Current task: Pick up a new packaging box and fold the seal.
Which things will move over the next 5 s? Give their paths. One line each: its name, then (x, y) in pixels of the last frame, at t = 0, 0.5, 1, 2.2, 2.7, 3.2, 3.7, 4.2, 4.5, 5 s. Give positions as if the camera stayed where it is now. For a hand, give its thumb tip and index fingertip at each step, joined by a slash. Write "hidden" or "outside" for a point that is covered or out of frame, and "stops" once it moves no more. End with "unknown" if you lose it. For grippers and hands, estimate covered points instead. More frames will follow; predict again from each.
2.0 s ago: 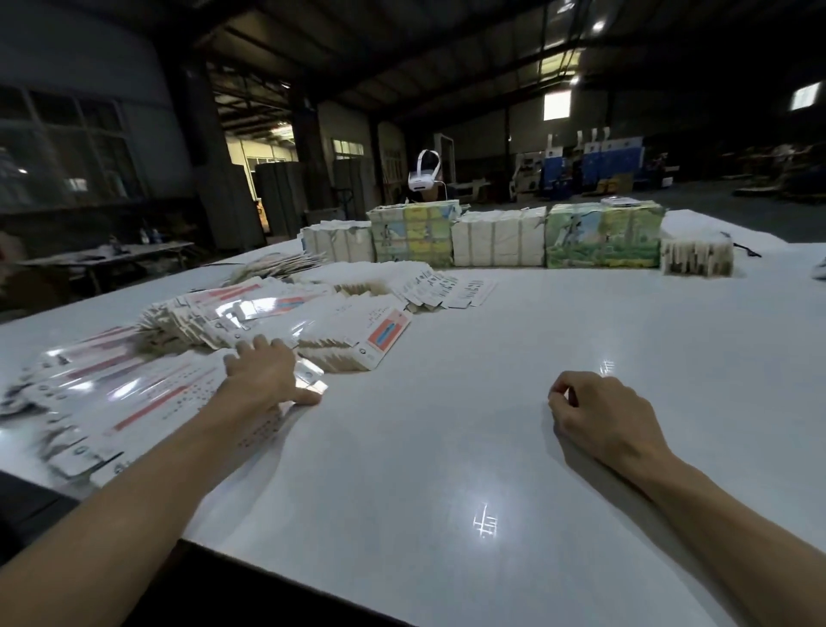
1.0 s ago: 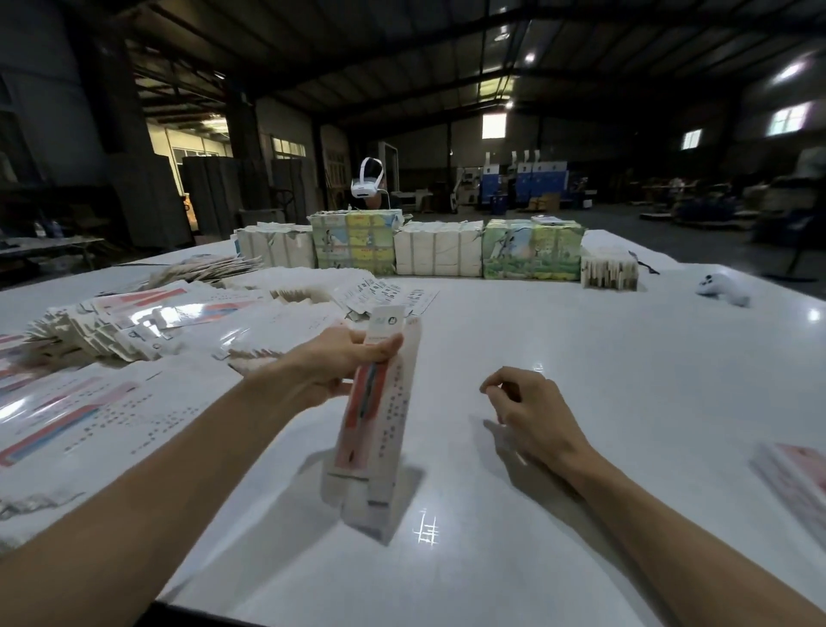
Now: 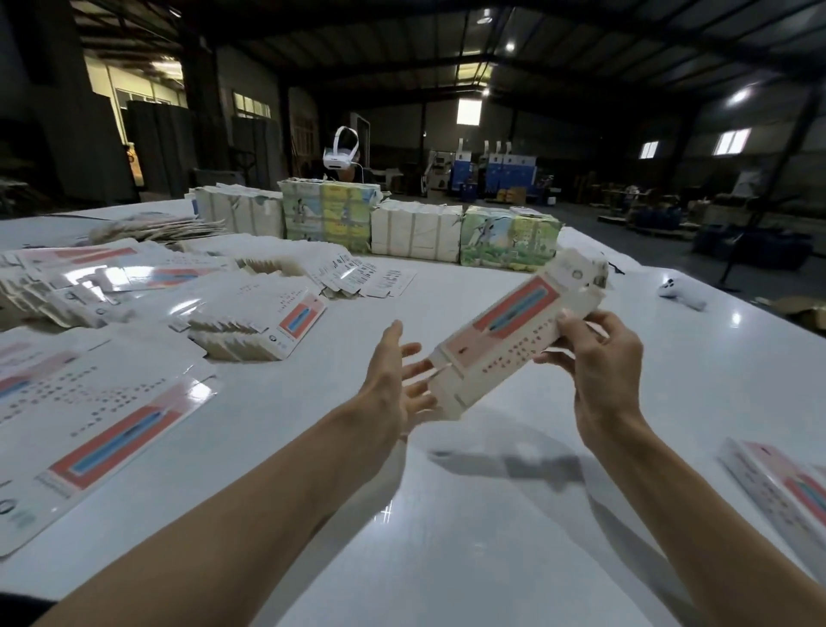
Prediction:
white and red toothbrush box: (514, 330) (463, 345) (444, 403) (465, 434) (463, 414) (475, 410) (473, 421) (460, 424) (454, 422) (461, 428)
left hand: (410, 327)/(429, 354) (441, 324)/(445, 333) (432, 315)/(485, 361) (477, 343)/(508, 394) (480, 335)/(499, 397) (453, 333)/(498, 384) (517, 367)/(466, 323) (499, 397)/(475, 344) (499, 397)/(474, 348) (511, 425)/(493, 359)
right hand: (565, 314)/(562, 317) (471, 376)/(467, 362) (511, 342)/(507, 328) (501, 347)/(492, 375) (514, 336)/(491, 343) (500, 346)/(499, 336) (503, 346)/(509, 337) (484, 361)/(485, 355) (505, 340)/(500, 339) (513, 356)/(499, 350)

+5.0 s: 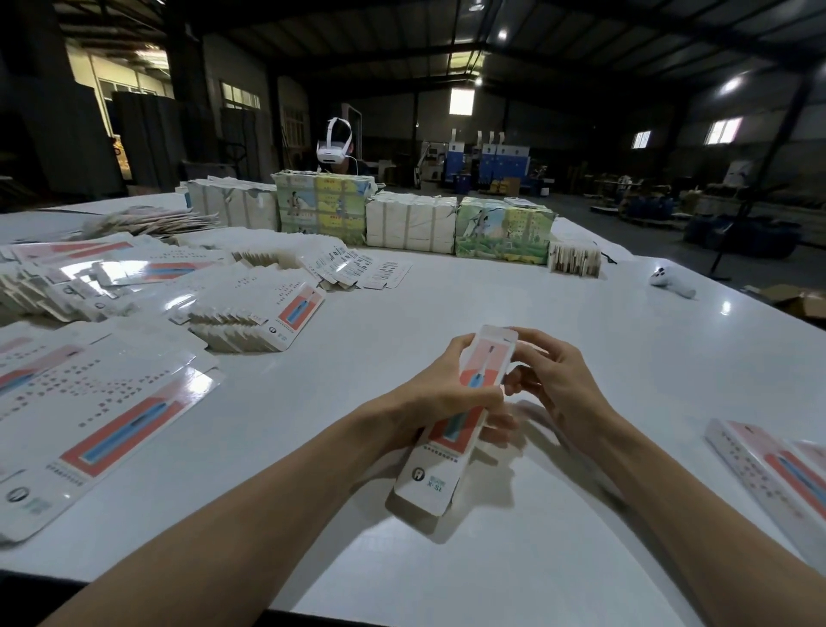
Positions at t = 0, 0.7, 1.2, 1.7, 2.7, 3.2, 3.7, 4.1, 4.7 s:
white and red toothbrush box: (460, 414) (463, 420) (461, 423) (457, 419) (480, 443) (503, 430) (496, 409) (537, 396) outside
left hand: (507, 409)/(489, 346) (510, 409)/(492, 337) (512, 415)/(500, 330) (508, 408)/(490, 340) (473, 346)/(473, 355) (491, 354)/(485, 353) (457, 346)/(435, 339) (452, 340)/(458, 352) (470, 376)/(485, 377)
right hand: (509, 344)/(495, 338) (513, 339)/(498, 340) (516, 350)/(501, 346) (498, 342)/(492, 343) (490, 348)/(486, 362) (498, 340)/(493, 359) (466, 347)/(474, 332) (520, 404)/(537, 399) (741, 485)/(757, 446)

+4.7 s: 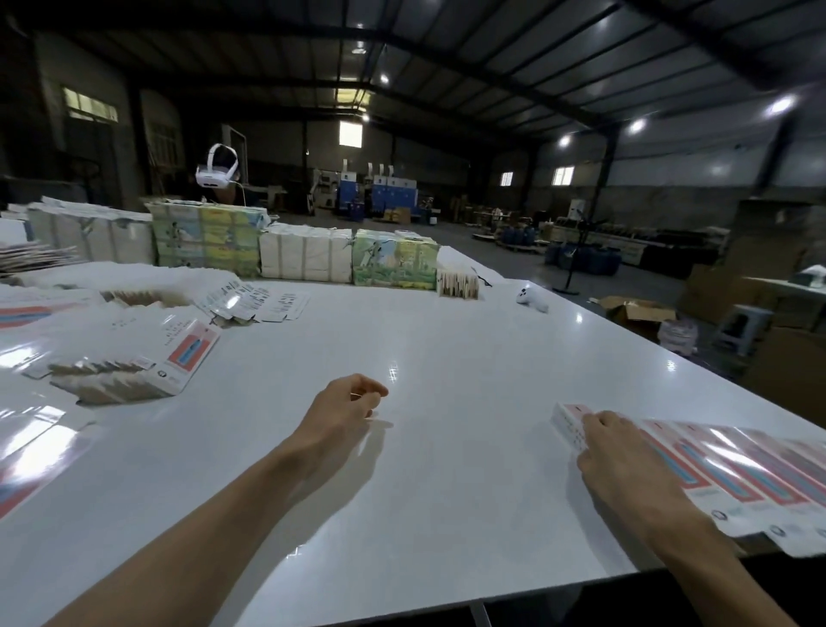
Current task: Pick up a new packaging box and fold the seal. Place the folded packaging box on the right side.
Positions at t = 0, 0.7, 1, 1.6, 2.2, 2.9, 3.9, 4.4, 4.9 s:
white and red toothbrush box: (613, 455) (574, 418) stops
white and red toothbrush box: (182, 352) (182, 352) (182, 352) (181, 338) (355, 402) (365, 435) (363, 416) (381, 420) (372, 424)
left hand: (373, 396)/(386, 395) (322, 362)/(326, 359) (219, 335)/(173, 325) (183, 336)/(152, 319) (356, 400)/(352, 399) (370, 358)/(386, 394) (358, 357)/(393, 378) (362, 347)/(374, 342) (415, 402)/(382, 346)
right hand: (575, 450)/(583, 419) (370, 401)/(377, 409) (366, 404)/(369, 406) (366, 403)/(366, 403) (399, 354)/(404, 352) (388, 360)/(380, 349) (384, 359)/(392, 339) (389, 354)/(389, 339) (403, 342)/(398, 341)

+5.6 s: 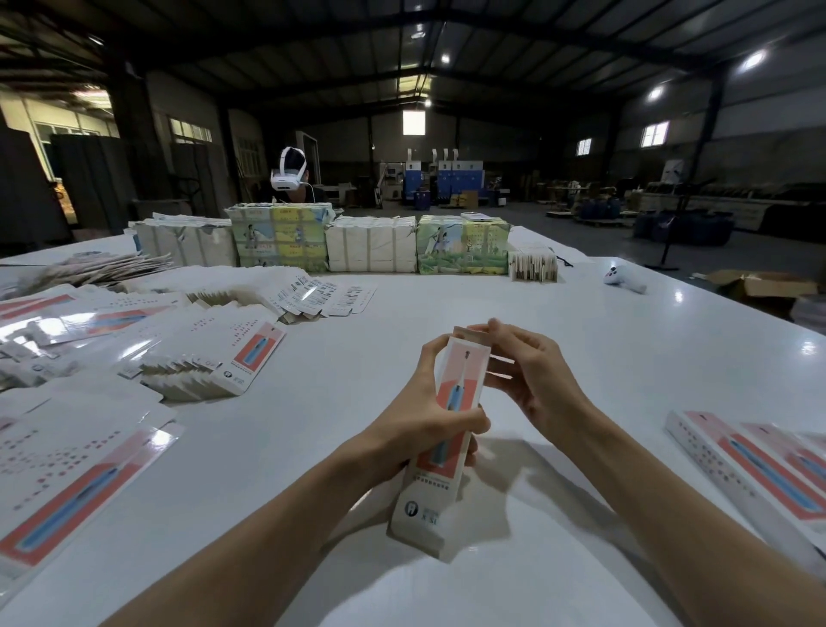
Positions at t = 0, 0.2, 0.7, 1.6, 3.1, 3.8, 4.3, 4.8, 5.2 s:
white and red toothbrush box: (444, 433) (444, 436) (445, 437) (450, 431) (780, 510) (715, 456) stops
white and red toothbrush box: (248, 354) (248, 354) (248, 354) (248, 354) (248, 354) (248, 354) (247, 349) (247, 349) (399, 358)
left hand: (492, 420)/(462, 340) (490, 421)/(454, 331) (495, 420)/(465, 326) (482, 382)/(444, 330) (456, 417)/(475, 422) (330, 352)/(324, 344) (254, 343)/(217, 335) (259, 325)/(237, 310) (392, 343)/(398, 353)
right hand: (492, 325)/(467, 333) (486, 341)/(474, 337) (490, 338)/(472, 334) (471, 341)/(459, 332) (720, 480)/(716, 421) (456, 402)/(464, 414) (453, 406)/(457, 411) (453, 405)/(454, 408) (459, 377)/(456, 390)

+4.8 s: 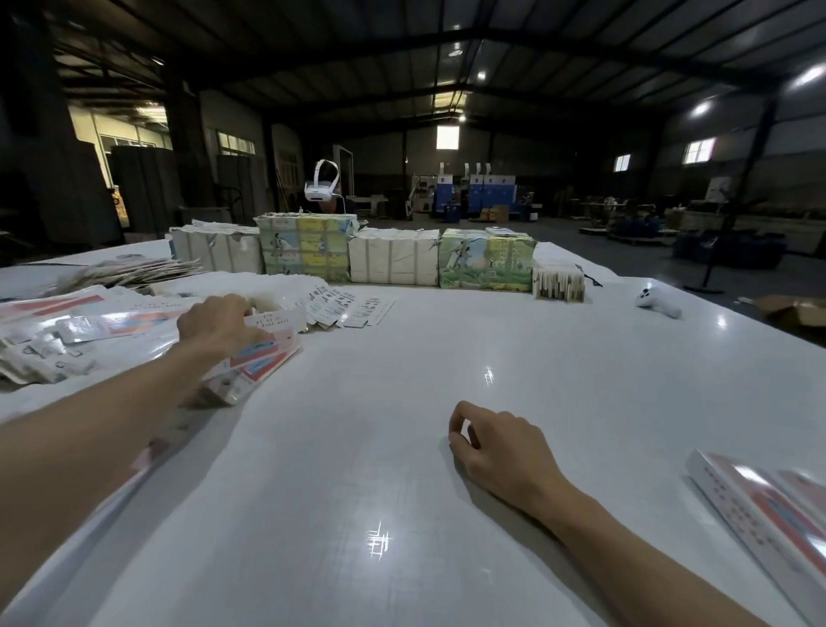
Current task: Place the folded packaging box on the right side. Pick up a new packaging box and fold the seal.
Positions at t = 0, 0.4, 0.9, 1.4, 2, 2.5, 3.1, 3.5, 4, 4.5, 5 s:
white and red toothbrush box: (256, 357) (401, 378) (486, 466) (457, 475) (441, 453) (441, 450) (443, 460) (449, 471) (447, 474) (448, 475) (441, 476)
left hand: (269, 333)/(250, 318) (396, 361)/(404, 371) (493, 424)/(491, 410) (458, 386)/(485, 421) (447, 375)/(481, 415) (437, 372)/(438, 347) (499, 434)/(454, 366) (506, 456)/(479, 380) (507, 455)/(476, 376) (509, 459)/(477, 364) (499, 458)/(471, 375)
right hand: (458, 429)/(459, 432) (466, 400)/(461, 414) (484, 383)/(499, 365) (473, 386)/(471, 374) (477, 371)/(479, 360) (470, 377)/(479, 350) (470, 381)/(466, 375) (501, 379)/(484, 374) (502, 361)/(481, 370) (499, 371)/(485, 372) (488, 385)/(476, 378)

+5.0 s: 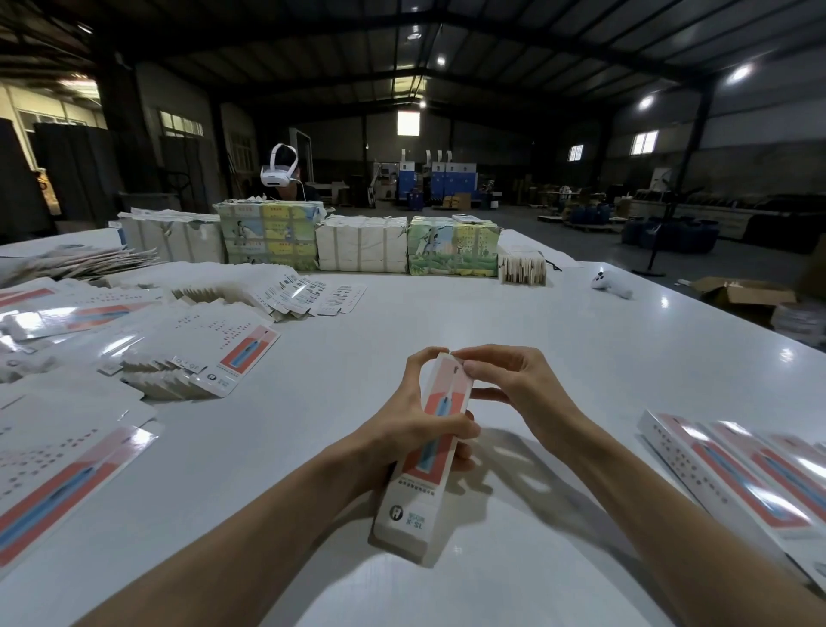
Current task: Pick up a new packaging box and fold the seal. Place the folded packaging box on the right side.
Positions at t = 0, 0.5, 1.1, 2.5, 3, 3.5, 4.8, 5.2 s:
white and red toothbrush box: (427, 447) (424, 437) (447, 423) (713, 471) stops
white and red toothbrush box: (240, 354) (240, 354) (240, 354) (240, 354) (243, 348) (241, 341) (431, 454) (427, 449)
left hand: (479, 428)/(449, 354) (470, 412)/(427, 349) (425, 344)/(453, 362) (394, 373)/(392, 366) (256, 341)/(210, 334) (248, 334)/(217, 321) (437, 363)/(453, 408) (428, 356)/(459, 397)
right hand: (466, 362)/(454, 356) (451, 364)/(446, 358) (419, 412)/(433, 365) (439, 393)/(429, 399) (438, 401)/(426, 408) (436, 403)/(423, 409) (449, 365)/(439, 349) (451, 359)/(448, 371)

